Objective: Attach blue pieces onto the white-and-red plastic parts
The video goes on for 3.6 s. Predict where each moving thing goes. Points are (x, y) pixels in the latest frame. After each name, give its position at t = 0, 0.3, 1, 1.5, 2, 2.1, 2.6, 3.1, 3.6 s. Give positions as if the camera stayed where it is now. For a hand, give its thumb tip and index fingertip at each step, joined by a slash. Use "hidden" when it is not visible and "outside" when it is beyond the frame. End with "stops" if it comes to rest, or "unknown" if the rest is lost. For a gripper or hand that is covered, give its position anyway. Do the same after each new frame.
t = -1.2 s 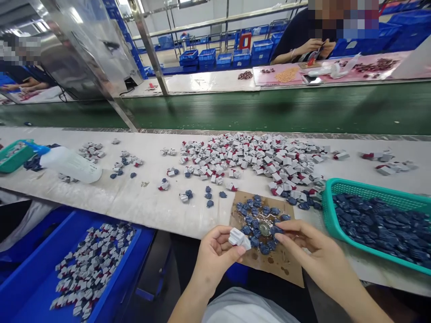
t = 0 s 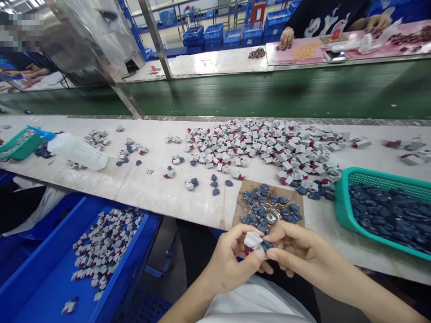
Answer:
white-and-red plastic part: (253, 241) (255, 239) (272, 261) (232, 235) (231, 232) (235, 235) (239, 229) (252, 234) (256, 245)
dark blue plastic piece: (267, 246) (270, 253) (280, 275) (242, 231) (246, 233) (247, 234) (249, 227) (261, 249) hidden
left hand: (269, 249)/(261, 237) (250, 225)/(256, 243) (270, 253)/(269, 267) (228, 219)/(237, 230) (235, 223)/(245, 232) (232, 216)/(245, 233) (235, 205)/(246, 236) (246, 226)/(254, 242) (253, 242)/(262, 243)
right hand: (263, 249)/(266, 251) (276, 220)/(263, 225) (259, 191)/(235, 221) (277, 188)/(247, 195) (254, 234)/(248, 226) (252, 236)/(247, 232) (258, 216)/(252, 216) (232, 191)/(224, 214) (244, 200)/(234, 226)

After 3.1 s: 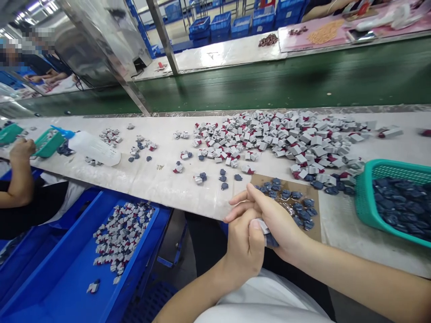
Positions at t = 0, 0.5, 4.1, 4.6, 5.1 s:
white-and-red plastic part: (262, 226) (266, 238) hidden hidden hidden
left hand: (256, 218)/(264, 234) (263, 234)/(272, 236) (219, 165)/(217, 156) (251, 159)/(248, 154) (233, 196)/(234, 188)
right hand: (241, 182)/(233, 206) (254, 192)/(243, 218) unknown

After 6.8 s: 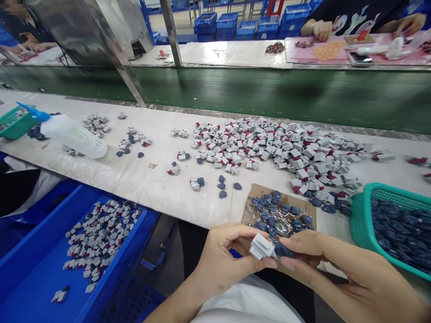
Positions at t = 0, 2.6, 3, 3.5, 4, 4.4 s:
white-and-red plastic part: hidden (244, 193) (243, 208) (246, 221) (266, 247) (266, 248)
dark blue plastic piece: hidden (337, 231) (301, 229) (282, 230) (298, 251) (290, 251)
left hand: (280, 265)/(271, 240) (243, 176)/(245, 188) (249, 196)/(243, 205) (253, 222)/(254, 214) (285, 261)/(271, 246) (283, 269)/(272, 251)
right hand: (283, 259)/(281, 253) (337, 233)/(323, 223) (301, 235)/(293, 227) (284, 230)/(282, 236) (299, 260)/(293, 253) (287, 255)/(282, 255)

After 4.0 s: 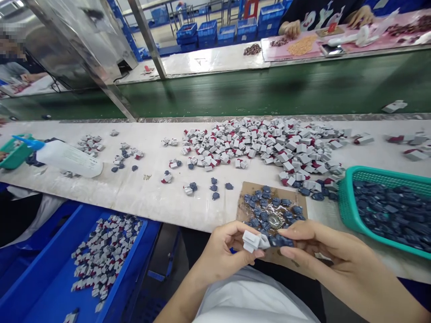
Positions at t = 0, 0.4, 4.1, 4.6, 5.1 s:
white-and-red plastic part: (395, 106) (395, 106) (284, 106) (294, 144) (223, 257)
left hand: (269, 253)/(260, 240) (269, 260)/(261, 245) (292, 102)/(286, 100) (299, 145)/(298, 146) (226, 247)/(226, 241)
right hand: (283, 249)/(279, 244) (271, 247)/(269, 248) unknown

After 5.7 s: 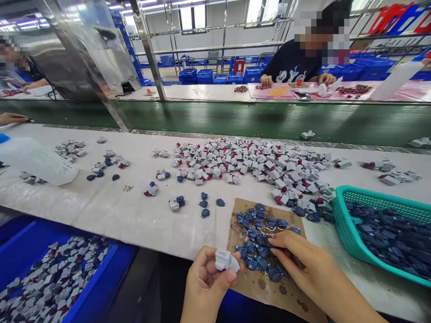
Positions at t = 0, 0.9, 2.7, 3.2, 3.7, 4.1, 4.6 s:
white-and-red plastic part: (226, 261) (249, 289) hidden hidden hidden hidden hidden
dark blue plastic piece: (272, 246) (270, 288) hidden hidden hidden hidden hidden
white-and-red plastic part: (308, 135) (308, 135) (308, 135) (232, 135) (210, 190) (227, 248) (247, 259)
dark blue plastic piece: hidden hidden hidden hidden (288, 248) (275, 247) (272, 264)
left hand: (238, 264)/(229, 259) (272, 307)/(250, 279) unknown
right hand: (277, 247)/(269, 245) (273, 295)/(275, 293) unknown

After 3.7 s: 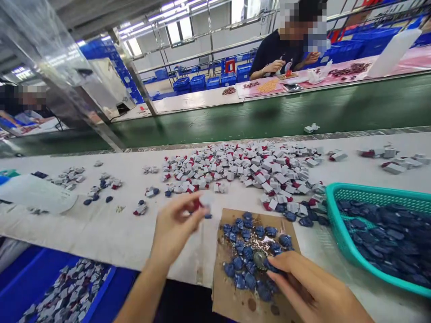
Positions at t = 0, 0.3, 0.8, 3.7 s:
white-and-red plastic part: (205, 200) (211, 270) (232, 282) hidden
dark blue plastic piece: (272, 265) (262, 262) (249, 287) hidden
white-and-red plastic part: (312, 128) (312, 128) (312, 128) (217, 168)
left hand: (212, 207)/(206, 194) (211, 281)/(205, 264) (228, 306)/(220, 284) (226, 158)/(221, 165)
right hand: (277, 273)/(270, 269) (264, 263)/(262, 269) (239, 290)/(249, 277) (288, 272)/(270, 265)

